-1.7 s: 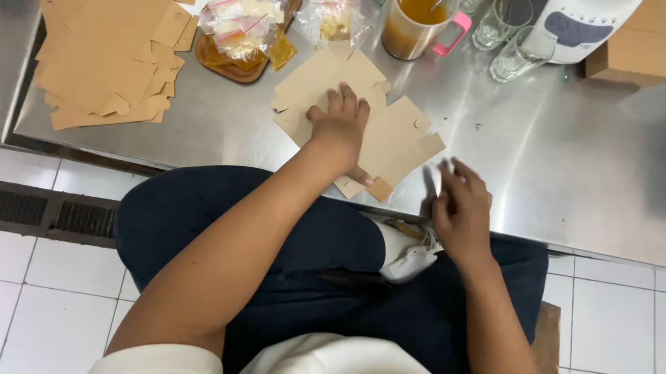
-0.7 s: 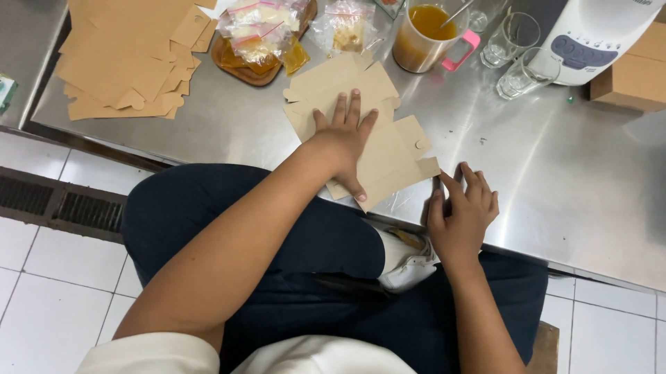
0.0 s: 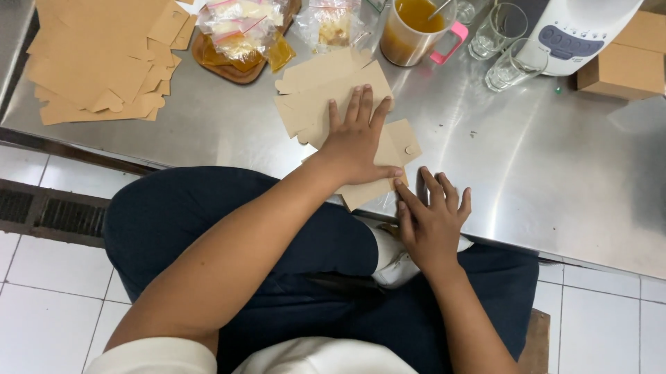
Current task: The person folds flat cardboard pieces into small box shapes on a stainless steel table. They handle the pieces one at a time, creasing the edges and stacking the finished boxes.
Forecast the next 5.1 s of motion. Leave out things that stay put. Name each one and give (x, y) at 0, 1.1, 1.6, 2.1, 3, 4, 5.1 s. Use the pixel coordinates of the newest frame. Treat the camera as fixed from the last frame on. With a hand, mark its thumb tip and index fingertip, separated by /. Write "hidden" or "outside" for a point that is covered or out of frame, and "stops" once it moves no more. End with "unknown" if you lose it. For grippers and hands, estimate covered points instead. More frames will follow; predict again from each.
right hand: (402, 203)/(397, 183) (400, 197)/(403, 171) (401, 202)/(403, 175) (403, 215)/(405, 187) (405, 213)/(405, 184) (407, 216)/(405, 187) (402, 212)/(402, 182)

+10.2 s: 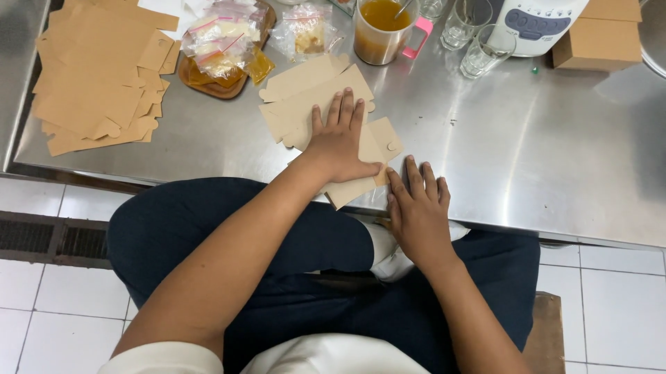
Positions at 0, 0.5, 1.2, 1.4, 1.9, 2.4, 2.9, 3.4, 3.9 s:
flat die-cut cardboard box blank: (329, 129) (331, 128) (332, 130) (334, 131) (344, 137) (344, 139) (350, 144) (344, 147) (336, 155)
left hand: (379, 168)/(359, 105) (379, 167)/(359, 105) (379, 169)/(365, 103) (362, 154)/(368, 107) (338, 215)/(345, 197) (336, 209)/(336, 191) (363, 207)/(374, 188) (365, 205)/(371, 184) (388, 199)/(399, 176)
right hand: (392, 198)/(389, 170) (394, 199)/(390, 172) (347, 224)/(336, 199) (357, 219)/(342, 197) (383, 212)/(381, 186) (392, 204)/(401, 180) (404, 176)/(411, 161) (400, 179)/(406, 166) (402, 158)/(404, 135)

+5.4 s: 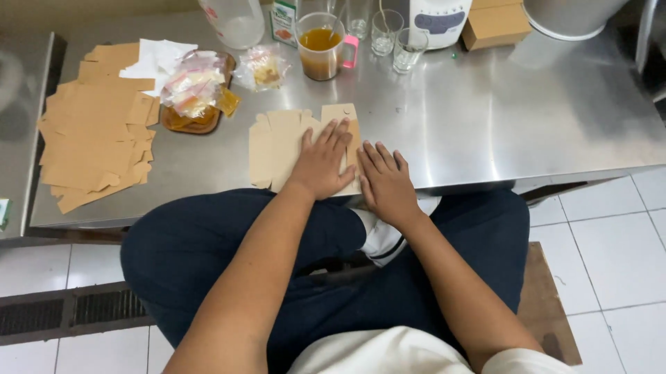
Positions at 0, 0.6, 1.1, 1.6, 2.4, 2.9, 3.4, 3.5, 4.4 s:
right hand: (361, 176)/(358, 150) (378, 222)/(404, 203) (401, 205)/(418, 201) (385, 212)/(390, 208) (355, 211)/(359, 209) (348, 240)/(358, 246) (349, 208)/(350, 192) (352, 216)/(345, 214) (337, 225)/(338, 212)

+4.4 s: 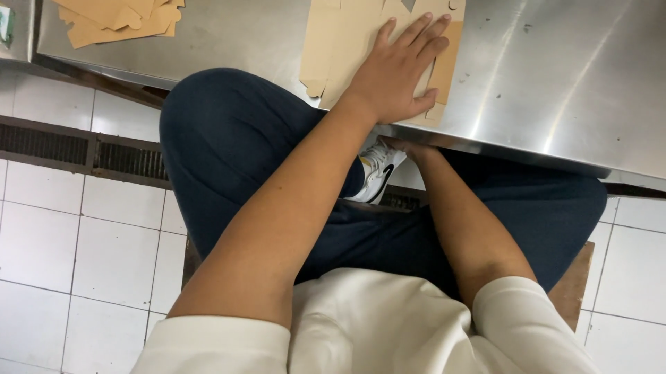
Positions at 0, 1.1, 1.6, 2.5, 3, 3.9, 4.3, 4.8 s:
flat die-cut cardboard box blank: (380, 54) (382, 53) (382, 53) (382, 52) (375, 61) (363, 72) stops
left hand: (438, 93)/(446, 42) (438, 92)/(445, 44) (438, 92)/(448, 41) (438, 91)/(447, 44) (433, 93)/(437, 46) (422, 90)/(426, 44) (422, 92)/(429, 39) (421, 90)/(427, 46)
right hand: (379, 154)/(382, 139) (383, 151)/(389, 163) (372, 159)/(370, 156) (392, 176)/(388, 185) (455, 88)/(450, 77) (444, 78)/(438, 54) (444, 55)/(437, 23) (445, 109)/(438, 71)

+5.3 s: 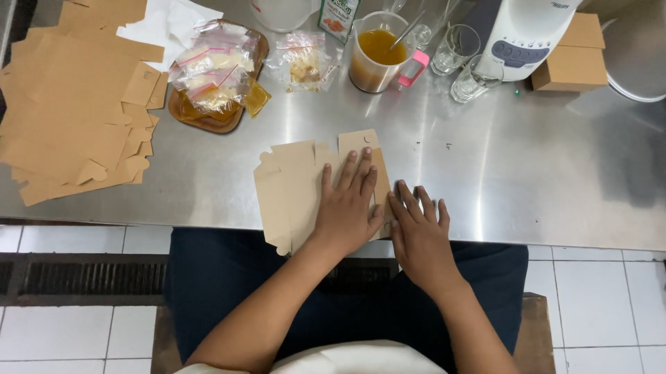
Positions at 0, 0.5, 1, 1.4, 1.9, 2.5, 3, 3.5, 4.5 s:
right hand: (395, 223)/(388, 196) (392, 177)/(378, 154) (407, 224)/(389, 189) (413, 246)/(394, 211) (411, 250)/(394, 213) (402, 242)/(393, 212) (394, 209)/(385, 179) (380, 172)/(377, 147) (395, 238)/(393, 207)

